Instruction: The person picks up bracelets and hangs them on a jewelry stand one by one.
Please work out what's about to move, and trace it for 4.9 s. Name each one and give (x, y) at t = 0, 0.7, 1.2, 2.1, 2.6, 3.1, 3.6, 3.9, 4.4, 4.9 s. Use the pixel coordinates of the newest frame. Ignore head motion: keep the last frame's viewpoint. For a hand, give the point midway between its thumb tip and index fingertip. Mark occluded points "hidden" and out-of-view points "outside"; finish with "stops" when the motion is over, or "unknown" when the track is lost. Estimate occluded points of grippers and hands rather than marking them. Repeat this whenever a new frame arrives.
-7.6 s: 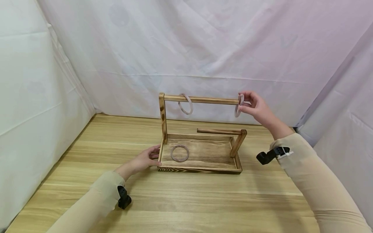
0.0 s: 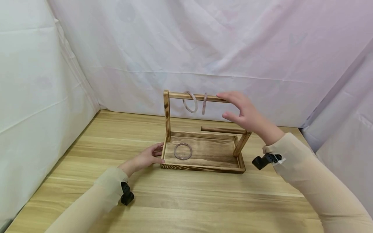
right hand: (219, 103) (220, 118) (209, 130) (194, 149) (187, 152) (182, 153) (180, 152) (179, 152) stops

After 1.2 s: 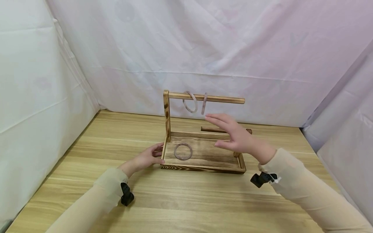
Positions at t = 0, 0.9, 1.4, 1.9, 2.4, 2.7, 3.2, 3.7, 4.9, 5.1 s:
right hand: (209, 130) (194, 149) (187, 153) (182, 153) (180, 152) (179, 152) (177, 152) (177, 153) (182, 152) (182, 151)

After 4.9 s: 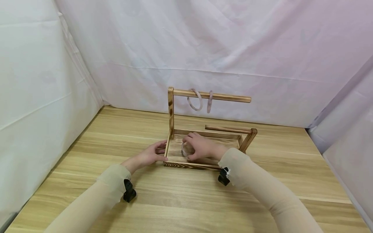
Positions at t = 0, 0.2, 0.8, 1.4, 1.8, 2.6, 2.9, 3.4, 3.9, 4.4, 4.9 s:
grayish lilac bangle bracelet: (188, 149) (188, 149) (188, 150) (190, 150) (193, 150) (199, 150) (203, 148) (209, 143) (215, 139) (225, 134) (234, 129)
right hand: (185, 150) (185, 149) (184, 152) (187, 151) (191, 153) (197, 151) (200, 150) (207, 145) (214, 139) (223, 134) (233, 127)

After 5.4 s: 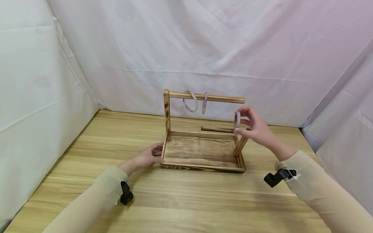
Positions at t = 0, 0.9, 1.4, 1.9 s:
grayish lilac bangle bracelet: (237, 124) (246, 115) (247, 111) (246, 106)
right hand: (238, 121) (247, 112) (248, 108) (247, 102)

